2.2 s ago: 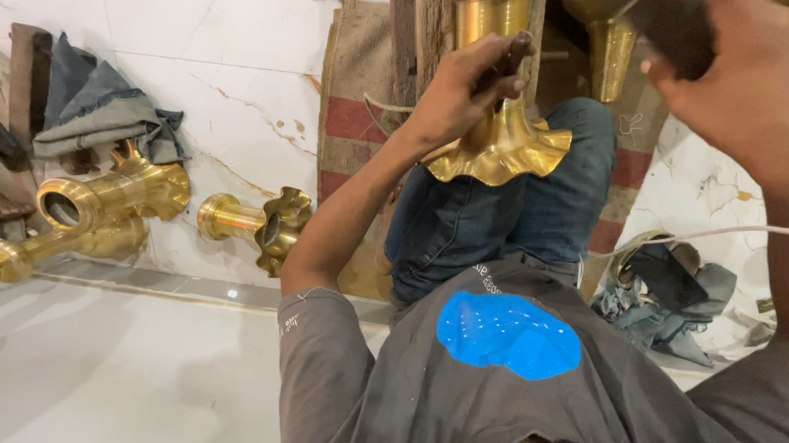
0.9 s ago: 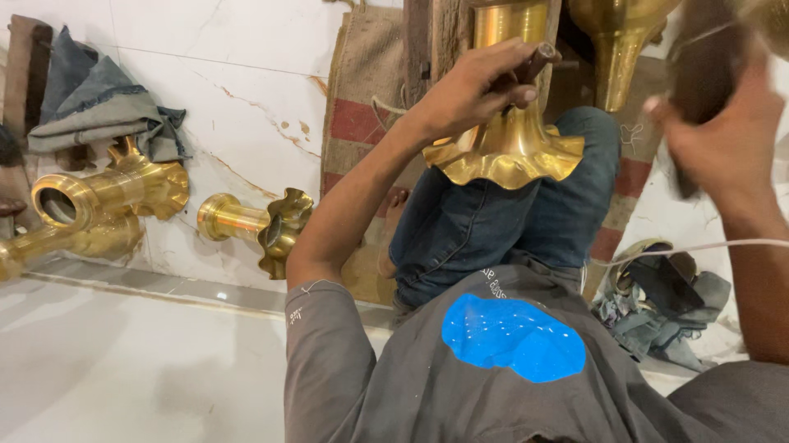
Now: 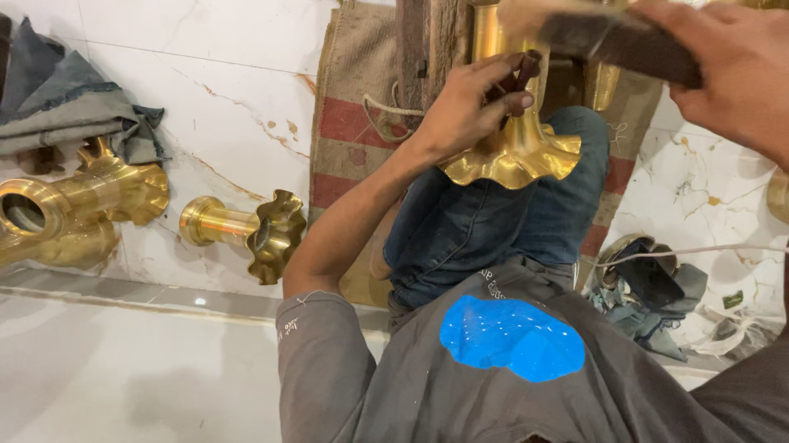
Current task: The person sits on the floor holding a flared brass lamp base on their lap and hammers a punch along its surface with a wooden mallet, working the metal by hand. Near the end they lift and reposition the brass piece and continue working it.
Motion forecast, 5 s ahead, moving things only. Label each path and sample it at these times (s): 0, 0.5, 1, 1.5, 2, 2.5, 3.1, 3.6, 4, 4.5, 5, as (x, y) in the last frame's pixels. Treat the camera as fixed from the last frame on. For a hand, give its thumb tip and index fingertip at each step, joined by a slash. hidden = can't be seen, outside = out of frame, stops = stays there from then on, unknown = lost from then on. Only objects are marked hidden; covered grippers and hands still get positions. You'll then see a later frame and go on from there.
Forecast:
dark wooden mallet: (610, 39) (666, 60) (720, 52) (735, 63) (621, 62) (693, 48) (602, 56) (592, 57) (610, 43) (630, 27) (600, 50)
metal punch: (523, 70) (535, 78) (540, 71) (532, 68) (526, 73) (521, 69) (518, 74) (497, 72) (474, 72) (470, 76) (466, 90)
left hand: (531, 99)/(530, 55) (531, 107)/(542, 62) (535, 102)/(554, 59) (530, 95)/(545, 56) (531, 100)/(543, 59) (531, 102)/(526, 76) (526, 105)/(527, 68) (513, 96)/(512, 66) (499, 90)/(495, 57) (492, 95)/(490, 66) (486, 100)/(488, 76)
right hand: (658, 82)/(652, 9) (653, 110)/(696, 23) (675, 100)/(698, 64) (679, 94)/(725, 46) (663, 95)/(675, 49) (668, 83)/(679, 19) (657, 103)/(654, 37) (655, 105)/(639, 26) (638, 47)/(628, 2) (609, 54)/(633, 39) unknown

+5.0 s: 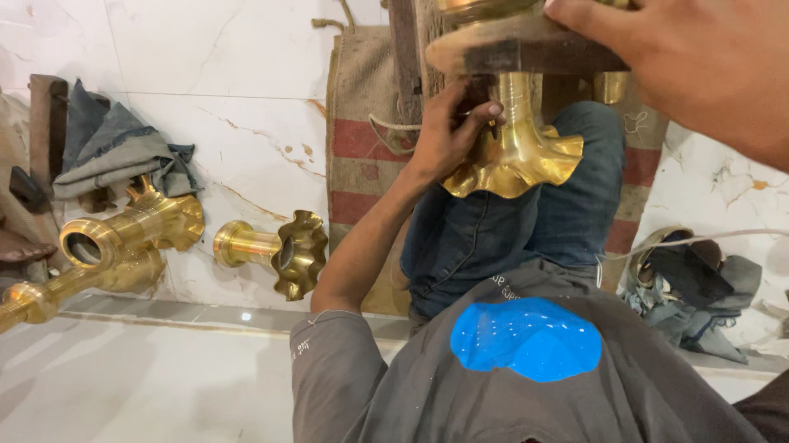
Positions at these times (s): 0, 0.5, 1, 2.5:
dark wooden mallet: (602, 42) (577, 64) (516, 55) (625, 182)
metal punch: (472, 96) (363, 111) (378, 184) (379, 141)
left hand: (494, 104)/(493, 79) (388, 108)/(381, 89) (390, 171)/(399, 167) (394, 125)/(393, 110)

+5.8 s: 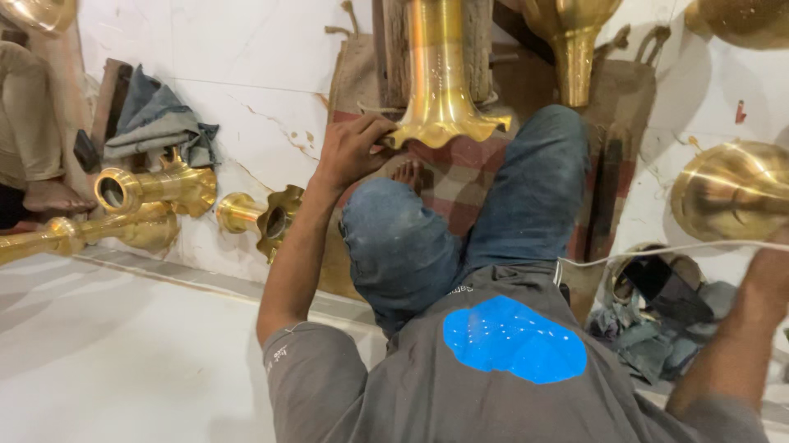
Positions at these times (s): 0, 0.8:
flared brass lamp base: (439, 71) (472, 92)
left hand: (393, 148)/(391, 127) outside

